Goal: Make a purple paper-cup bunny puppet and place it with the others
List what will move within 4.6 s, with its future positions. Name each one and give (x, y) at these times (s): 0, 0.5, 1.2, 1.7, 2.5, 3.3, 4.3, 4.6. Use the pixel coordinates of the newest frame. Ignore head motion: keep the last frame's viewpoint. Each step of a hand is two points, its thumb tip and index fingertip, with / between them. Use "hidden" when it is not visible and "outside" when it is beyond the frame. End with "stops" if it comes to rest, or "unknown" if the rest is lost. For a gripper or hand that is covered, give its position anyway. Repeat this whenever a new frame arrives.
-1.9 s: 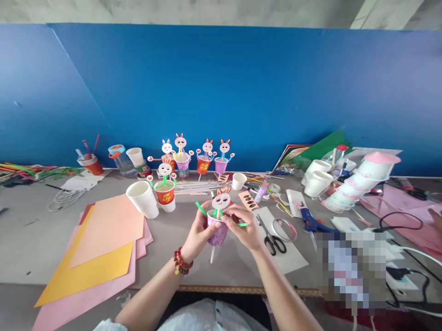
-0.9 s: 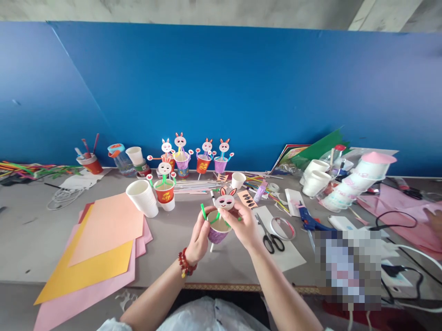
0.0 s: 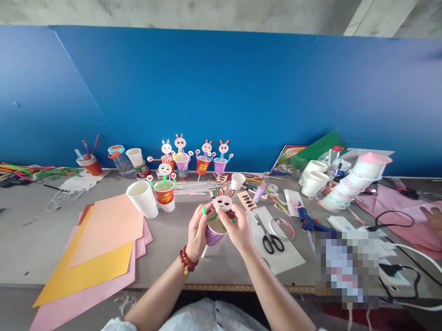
right hand: (218, 209)/(216, 208) (218, 209)/(217, 211) (217, 208)/(216, 210) (217, 209)/(216, 211) (227, 228)/(226, 218) (227, 215)/(224, 217) stops

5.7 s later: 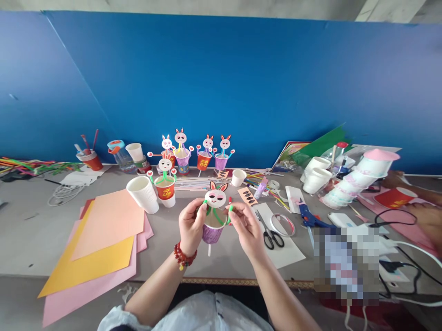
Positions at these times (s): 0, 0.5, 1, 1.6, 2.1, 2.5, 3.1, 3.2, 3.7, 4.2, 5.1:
purple cup bunny puppet with green arms: (214, 223) (214, 226) (215, 229) (212, 223) (205, 218) (194, 216) (206, 193) stops
white paper sheet with scalloped edge: (282, 247) (282, 247) (282, 247) (282, 247) (282, 247) (272, 230) (249, 233) (247, 235) (248, 231) (247, 230) (240, 252)
black-handled scissors: (269, 234) (269, 234) (269, 234) (269, 234) (269, 234) (264, 226) (244, 234) (244, 231) (243, 231) (247, 228) (277, 231)
thin white tape roll: (282, 224) (282, 224) (282, 224) (282, 224) (282, 224) (282, 224) (269, 221) (267, 220) (293, 217) stops
white marker with red cap: hidden hidden hidden hidden (231, 208) (231, 208) (231, 208) (231, 208) (231, 208) (231, 208) (219, 217)
left hand: (206, 204)/(210, 203) (207, 206)/(211, 205) (207, 205)/(210, 203) (204, 202)/(203, 199) (201, 215)/(191, 202) (189, 216)/(178, 199) (198, 226)/(188, 204) (217, 239)/(218, 217) (236, 244)/(232, 224) (241, 247)/(241, 229) (225, 267)/(228, 248)
right hand: (231, 213)/(227, 210) (227, 213)/(224, 213) (225, 209)/(223, 212) (227, 207)/(222, 202) (206, 235)/(212, 214) (259, 238)/(254, 232) (247, 233)/(243, 225) (256, 231)/(253, 224) (249, 233)/(246, 221) (248, 238)/(243, 228) (240, 217)/(238, 208)

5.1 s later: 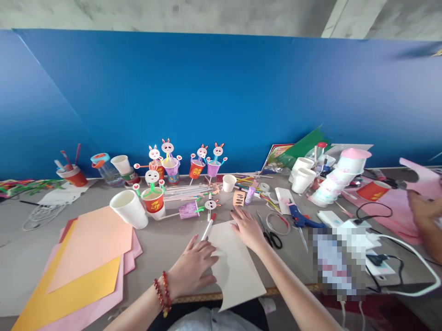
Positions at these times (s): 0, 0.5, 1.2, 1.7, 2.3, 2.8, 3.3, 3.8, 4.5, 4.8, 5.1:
white paper sheet with scalloped edge: (233, 262) (235, 265) (232, 263) (227, 254) stops
red cup bunny puppet with purple arms: (197, 167) (197, 167) (197, 167) (197, 168) (188, 168) stops
purple cup bunny puppet with blue arms: (213, 167) (213, 167) (213, 167) (213, 167) (213, 167) (213, 167) (226, 171) (202, 163) stops
white marker with red cap: (208, 228) (206, 222) (201, 218) stops
left hand: (218, 281)/(222, 258) (213, 261)/(214, 238) (208, 246)/(214, 231) (209, 248)/(214, 231) (199, 201)/(205, 197) (196, 194)/(201, 189) (197, 203)/(202, 197) (194, 205)/(199, 200) stops
right hand: (233, 224)/(230, 214) (231, 242)/(227, 228) (230, 232)/(226, 220) (201, 169)/(200, 163) (193, 167)/(186, 165) (192, 169)/(185, 161) (232, 167)/(236, 165) (208, 167)/(207, 167) (202, 165)/(201, 167) stops

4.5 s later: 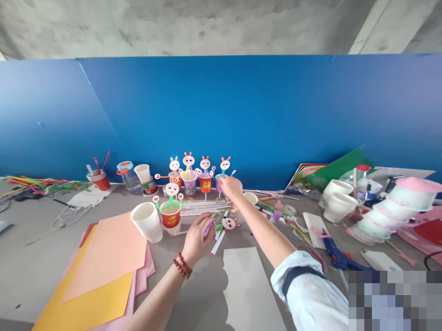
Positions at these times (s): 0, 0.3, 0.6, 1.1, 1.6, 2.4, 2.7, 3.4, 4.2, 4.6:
left hand: (212, 226)/(218, 221) (213, 226)/(218, 221) (213, 226)/(218, 221) (213, 226)/(219, 222) (214, 227)/(219, 223) (214, 228)/(221, 227) (217, 231)/(224, 230) (235, 257)/(244, 257) (235, 258)/(244, 259) (248, 279)/(255, 276)
right hand: (220, 180)/(219, 181) (221, 182)/(219, 183) (221, 181)/(218, 179) (223, 181)/(220, 181) (223, 183)/(220, 178) (239, 217)/(237, 218) (241, 228)/(238, 228) (249, 233)/(246, 232) (247, 232)/(244, 233) (244, 235)/(241, 237)

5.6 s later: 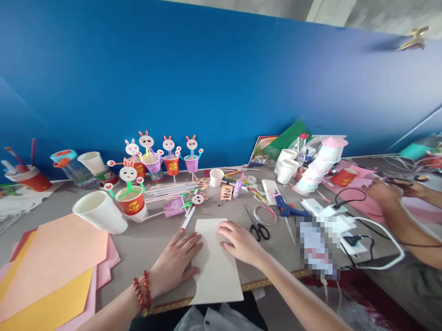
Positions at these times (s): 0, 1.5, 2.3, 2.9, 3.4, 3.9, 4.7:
black and white pen: hidden hidden hidden (242, 227) (220, 236) (279, 212) (222, 233)
black pen cap: hidden hidden hidden hidden (201, 251) (168, 275) (165, 245)
left hand: (197, 268)/(206, 247) (204, 267)/(209, 238) (202, 259)/(206, 239) (201, 253)/(204, 236) (205, 255)/(201, 263) (168, 271)/(157, 305) (187, 243)/(190, 232)
right hand: (223, 243)/(217, 238) (237, 203)/(235, 208) (230, 192)/(228, 190) (231, 206)/(239, 218) (205, 232)/(203, 250) (242, 229)/(229, 226) (214, 234)/(208, 220)

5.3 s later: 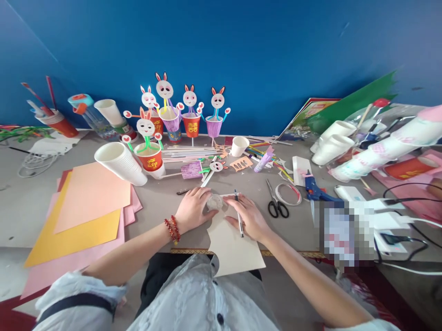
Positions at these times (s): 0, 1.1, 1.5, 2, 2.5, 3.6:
black and white pen: (239, 214) (238, 214) (237, 215) (232, 191) (224, 192) (218, 188)
right hand: (227, 215)/(223, 201) (227, 215)/(223, 203) (228, 214)/(223, 202) (224, 195)/(224, 195) (216, 196)/(218, 200) (213, 191)/(215, 197)

